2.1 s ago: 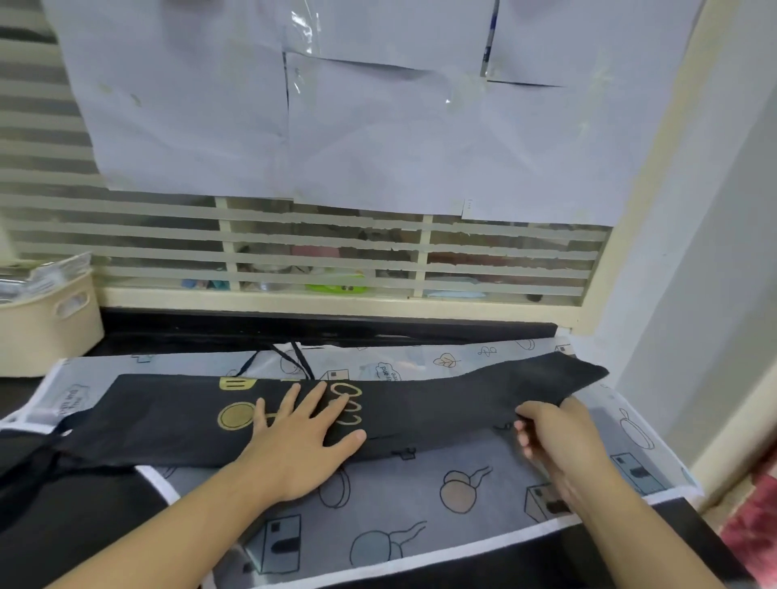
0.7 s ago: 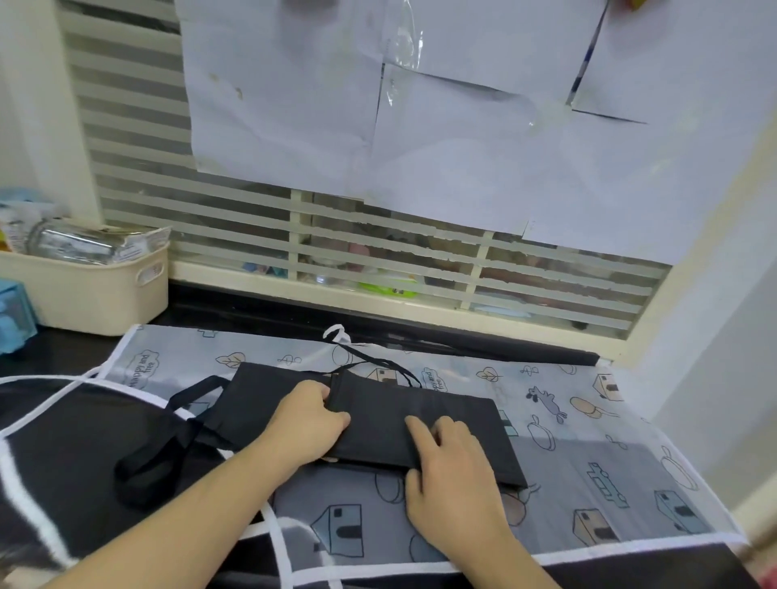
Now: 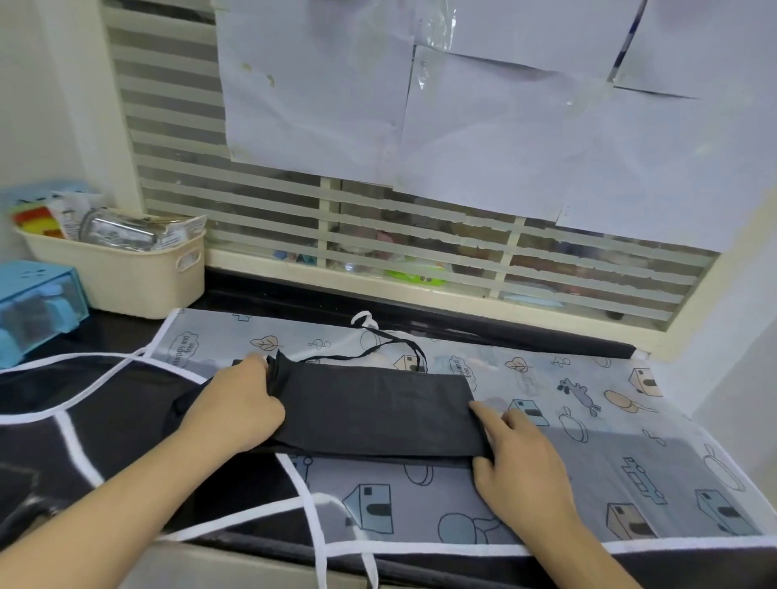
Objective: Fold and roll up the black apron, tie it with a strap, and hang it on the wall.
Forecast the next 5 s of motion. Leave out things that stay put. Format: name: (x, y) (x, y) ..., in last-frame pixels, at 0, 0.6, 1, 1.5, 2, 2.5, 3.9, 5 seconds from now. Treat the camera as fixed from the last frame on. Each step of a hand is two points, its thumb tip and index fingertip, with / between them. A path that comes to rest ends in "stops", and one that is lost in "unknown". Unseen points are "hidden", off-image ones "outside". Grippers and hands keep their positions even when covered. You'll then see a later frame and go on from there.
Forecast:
black apron: (352, 415) (359, 415) (343, 418) (356, 414) (402, 430) (394, 416) (451, 430) (449, 432)
left hand: (263, 402)/(264, 384) (353, 408)/(357, 367) (318, 410)/(314, 367) (337, 415)/(328, 368) (399, 435)/(391, 384) (394, 439)/(391, 443) (448, 374)/(431, 381) (551, 570)/(581, 588)
right hand: (484, 460)/(474, 406) (423, 416)/(411, 372) (423, 418)/(432, 380) (458, 432)/(481, 431) (514, 451)/(523, 436) (402, 466)/(412, 464) (631, 457)/(628, 459) (631, 454)/(629, 456)

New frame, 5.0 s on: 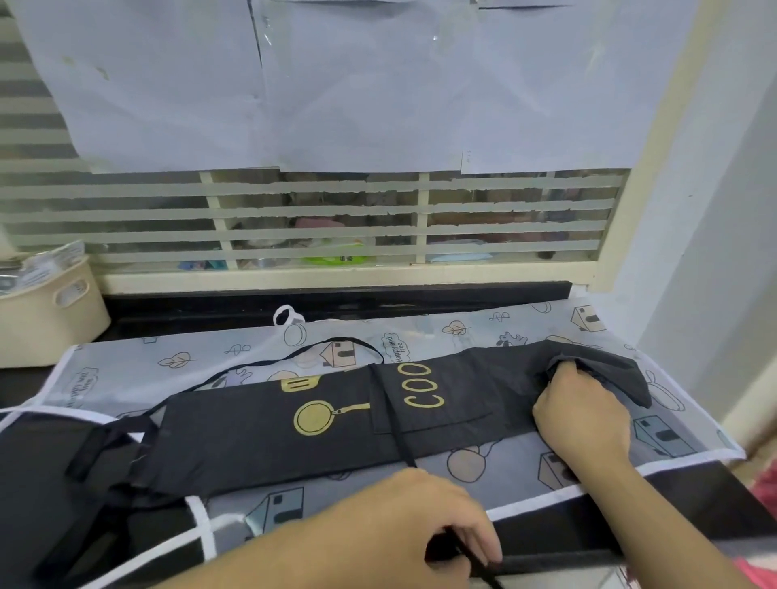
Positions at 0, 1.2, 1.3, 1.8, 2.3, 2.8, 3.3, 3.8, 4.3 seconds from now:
black apron: (370, 415) (291, 409) (293, 408) (273, 424) (293, 430) (299, 428) (344, 419) (387, 416) (383, 414)
left hand: (464, 540)/(497, 551) (245, 388)/(242, 402) (220, 375)/(232, 396) (171, 437)/(180, 409) (252, 425)/(252, 359) (302, 443)/(282, 380) (312, 420)/(294, 371) (367, 439)/(366, 378) (361, 435)/(373, 394)
right hand: (565, 392)/(563, 395) (317, 466)/(304, 434) (314, 463)/(296, 427) (315, 420)/(308, 373) (342, 420)/(327, 377) (403, 399)/(421, 379) (463, 386)/(460, 394) (490, 421)/(495, 400) (447, 407)/(441, 397)

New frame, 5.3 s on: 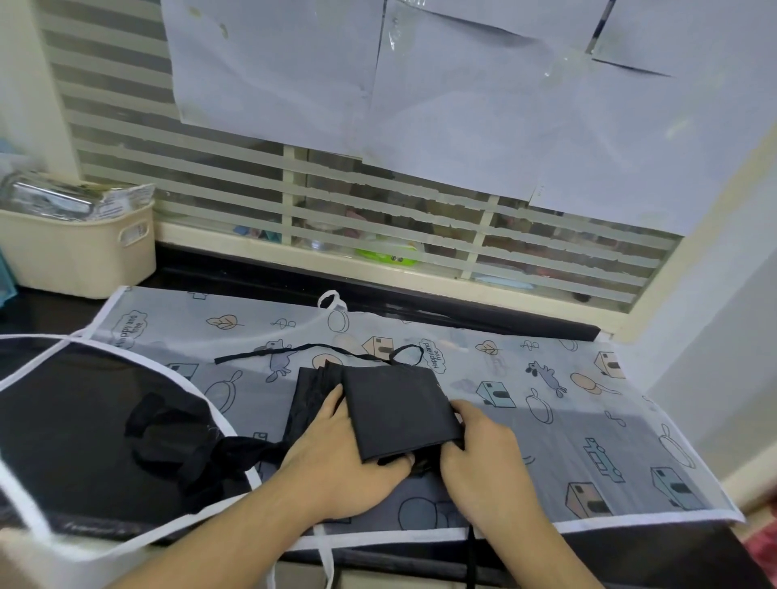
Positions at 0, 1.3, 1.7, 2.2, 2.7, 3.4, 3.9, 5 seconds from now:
black apron: (388, 410) (357, 417) (346, 421) (351, 420) (358, 423) (355, 425) stops
left hand: (413, 444)/(429, 409) (300, 419)/(299, 353) (352, 420)/(338, 363) (357, 427)/(350, 370) (340, 427)/(337, 375) (350, 443)/(336, 374) (350, 443)/(341, 376) (334, 422)/(346, 386)
right hand: (455, 449)/(435, 416) (408, 419)/(386, 389) (365, 421)/(359, 377) (378, 422)/(373, 379) (422, 425)/(428, 379) (345, 521)/(374, 533) (369, 422)/(365, 379) (420, 454)/(369, 426)

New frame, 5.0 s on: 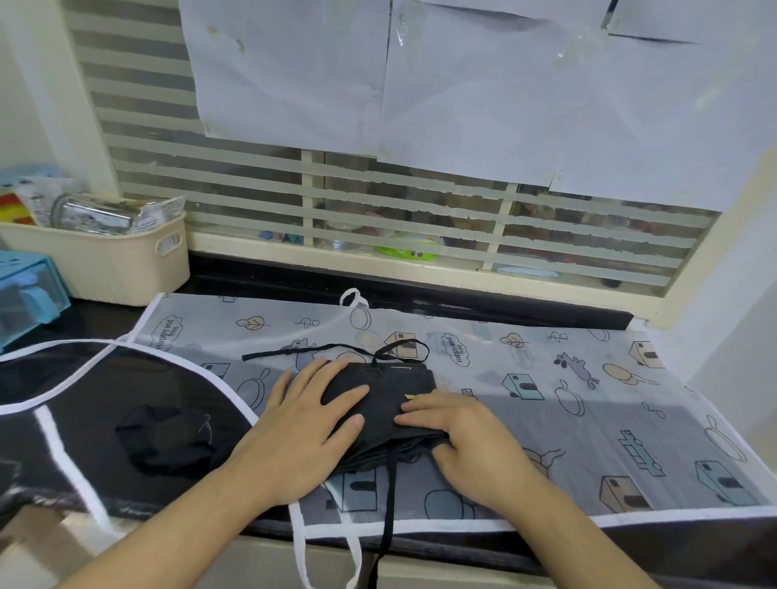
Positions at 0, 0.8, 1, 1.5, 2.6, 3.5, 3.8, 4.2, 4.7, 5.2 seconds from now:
black apron: (376, 413) (377, 381) (377, 382) (368, 388) (394, 340) (383, 328) (387, 322) (381, 311) (383, 335) (402, 347)
left hand: (361, 413)/(371, 378) (347, 361)/(331, 353) (342, 353)/(333, 357) (324, 359)/(307, 355) (392, 327)/(386, 333) (382, 309)/(386, 317) (384, 304)/(389, 311) (373, 295)/(383, 294) (388, 320)/(393, 328) (398, 328)/(405, 322)
right hand: (447, 444)/(395, 417) (415, 367)/(417, 389) (416, 367)/(438, 397) (406, 370)/(429, 392) (424, 325)/(424, 309) (388, 320)/(397, 329) (403, 320)/(407, 333) (410, 316)/(407, 330) (422, 306)/(423, 322) (433, 314)/(437, 329)

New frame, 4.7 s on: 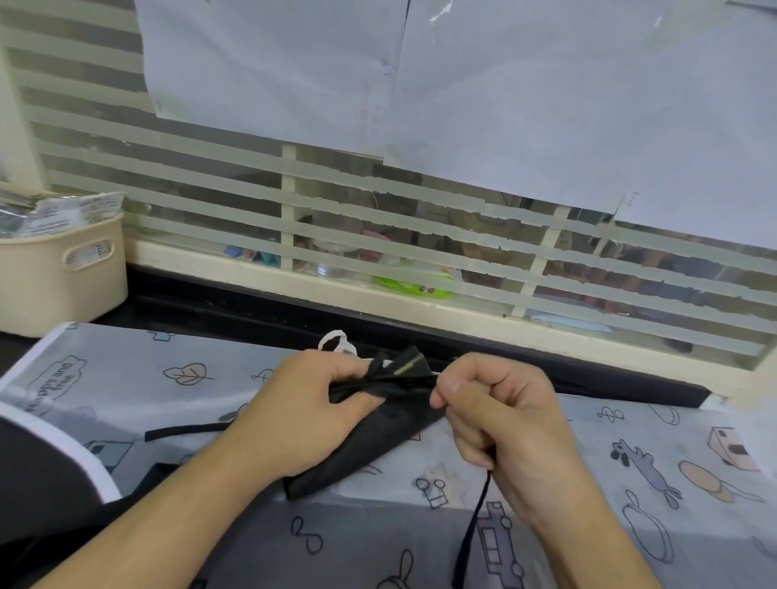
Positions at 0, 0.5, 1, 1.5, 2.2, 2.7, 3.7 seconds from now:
black apron: (370, 425) (399, 449) (390, 388) (371, 443) (389, 481) (430, 394) (380, 496)
left hand: (380, 393)/(388, 410) (395, 422)/(407, 408) (377, 367)/(375, 277) (389, 408)/(411, 343) (408, 428)/(441, 381) (422, 453)/(389, 469) (392, 363)/(411, 365)
right hand: (437, 390)/(437, 413) (449, 388)/(459, 424) (433, 408)/(435, 435) (392, 416)/(405, 437) (416, 404)/(411, 431) (487, 365)/(489, 395) (400, 420)/(413, 451)

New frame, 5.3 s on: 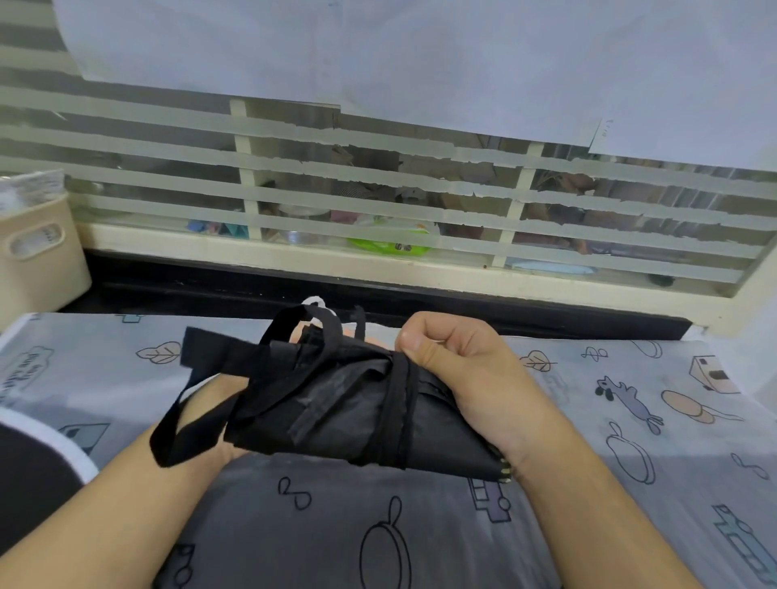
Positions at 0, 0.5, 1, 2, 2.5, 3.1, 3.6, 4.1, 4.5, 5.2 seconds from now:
black apron: (370, 410) (369, 446) (358, 437) (417, 471) (366, 455) (373, 464) (378, 445) (351, 456) (352, 463) (345, 459)
right hand: (399, 333)/(406, 371) (387, 375)/(399, 397) (361, 374)/(364, 382) (393, 350)/(392, 363) (389, 352)/(389, 355) (389, 338)/(387, 323) (383, 357)/(381, 354) (380, 345)/(381, 353) (382, 346)/(379, 348) (398, 344)/(393, 339)

